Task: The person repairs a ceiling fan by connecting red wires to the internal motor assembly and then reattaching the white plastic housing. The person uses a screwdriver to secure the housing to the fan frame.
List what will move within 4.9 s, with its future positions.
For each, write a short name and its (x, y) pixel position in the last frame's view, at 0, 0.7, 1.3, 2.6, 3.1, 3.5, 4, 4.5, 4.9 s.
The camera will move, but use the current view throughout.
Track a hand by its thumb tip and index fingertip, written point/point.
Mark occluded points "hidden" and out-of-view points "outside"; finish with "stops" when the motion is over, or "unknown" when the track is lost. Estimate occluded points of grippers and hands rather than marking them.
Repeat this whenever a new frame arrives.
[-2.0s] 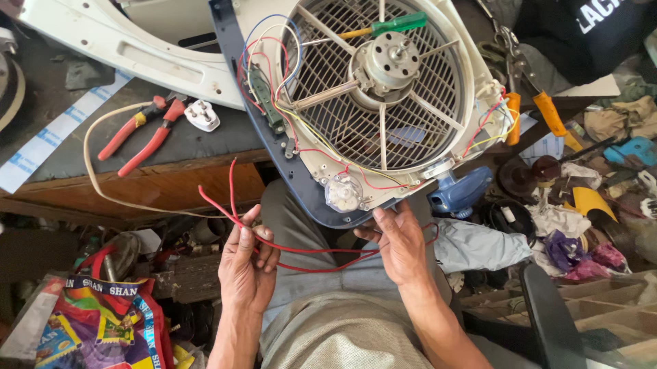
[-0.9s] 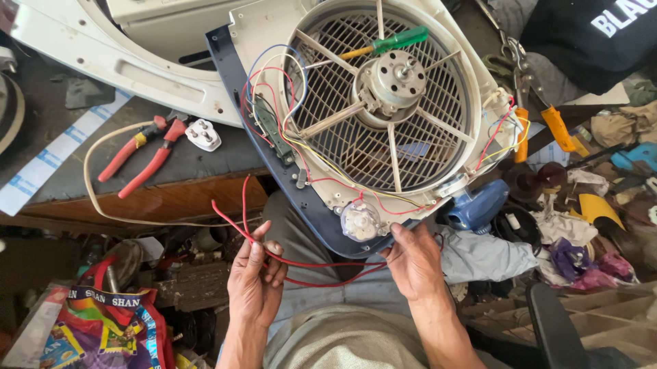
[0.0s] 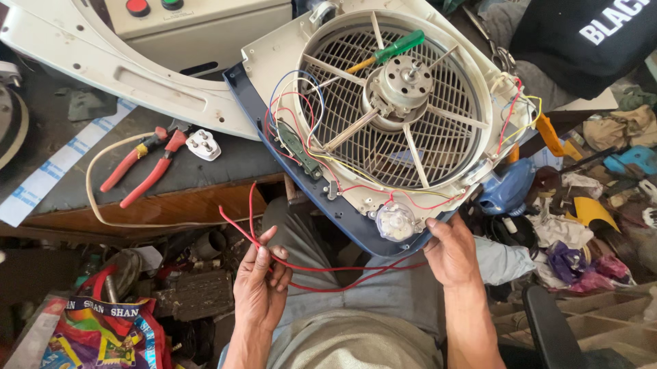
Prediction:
red test lead wire: (255, 240) (257, 233) (264, 227) (265, 229) (259, 232) (248, 241) stops
red test lead wire: (238, 228) (238, 221) (244, 215) (244, 218) (236, 223) (226, 233) stops
left hand: (262, 248)/(273, 230) (267, 244)/(274, 228) (275, 240)/(282, 223) (276, 238)/(282, 222) (269, 242)/(275, 225) (257, 252)/(263, 233) stops
right hand: (434, 221)/(429, 195) (415, 229)/(411, 207) (458, 194)/(453, 184) (405, 82)/(425, 73) (415, 86)/(409, 78) (402, 81)/(414, 69) (409, 88)/(411, 70) (404, 91)/(402, 69) (341, 175)/(339, 159)

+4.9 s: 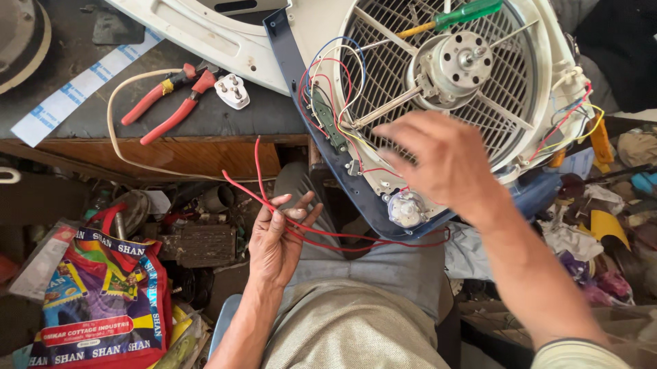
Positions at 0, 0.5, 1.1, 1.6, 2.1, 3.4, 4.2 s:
red test lead wire: (267, 202) (267, 204) (266, 202) (266, 201) (267, 200) (278, 202) (282, 203)
left hand: (276, 214)/(284, 198) (276, 215)/(285, 199) (276, 213)/(284, 199) (277, 211)/(285, 197) (277, 215)/(287, 202) (289, 218)/(301, 211) (292, 218)/(300, 203)
right hand: (378, 151)/(380, 133) (387, 138)/(384, 123) (367, 160)/(361, 144) (375, 118)/(369, 111) (377, 126)/(375, 121) (376, 137)/(376, 122) (396, 143)/(393, 108)

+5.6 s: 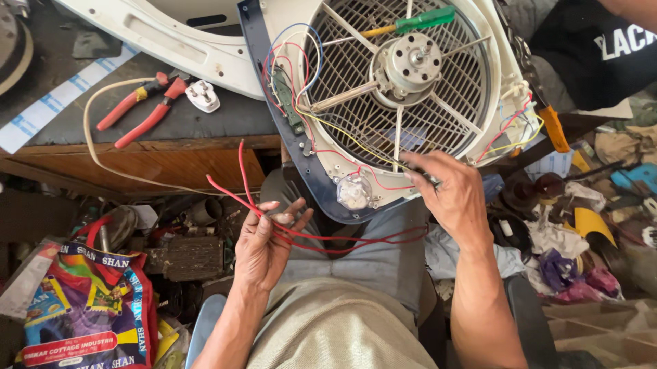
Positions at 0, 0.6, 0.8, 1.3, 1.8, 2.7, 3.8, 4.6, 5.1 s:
red test lead wire: (254, 206) (254, 206) (254, 204) (254, 211) (259, 229) (301, 228) (488, 121) stops
red test lead wire: (232, 196) (233, 195) (233, 193) (231, 200) (234, 216) (556, 207) (557, 147) (542, 142) (539, 141)
left hand: (262, 219)/(272, 205) (264, 218)/(273, 206) (263, 217)/(272, 204) (264, 223)/(273, 211) (274, 250)/(282, 237) (303, 247)/(327, 226) (479, 135)/(473, 127) (485, 134)/(477, 124) (479, 134)/(472, 126)
right hand: (409, 177)/(406, 153) (402, 182)/(396, 158) (401, 183)/(397, 156) (404, 208)/(405, 192) (314, 274)/(316, 254) (564, 250)/(551, 217) (569, 163)/(571, 158) (554, 159)/(557, 153) (551, 157)/(554, 151)

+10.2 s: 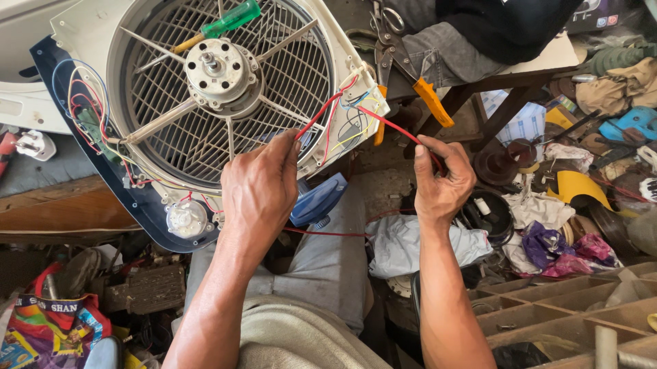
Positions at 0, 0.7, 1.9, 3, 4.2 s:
red test lead wire: (403, 131) (428, 125) (421, 127) (404, 133) (403, 133)
right hand: (417, 148)/(421, 140) (443, 142)/(446, 136) (435, 145)/(440, 138) (417, 148)/(421, 140) (415, 148)/(420, 140)

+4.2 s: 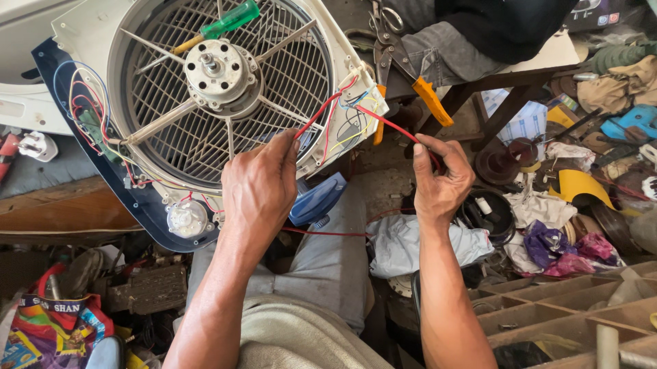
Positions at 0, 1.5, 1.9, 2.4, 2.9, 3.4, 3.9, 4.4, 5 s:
red test lead wire: (307, 126) (303, 127) (311, 138) (313, 139) (299, 130) (301, 130) (307, 129) stops
left hand: (296, 143)/(294, 134) (292, 144)/(291, 136) (298, 155)/(299, 143) (299, 157)/(300, 142) (287, 149)/(286, 137) (289, 148)/(290, 136) (294, 148)/(295, 137) stops

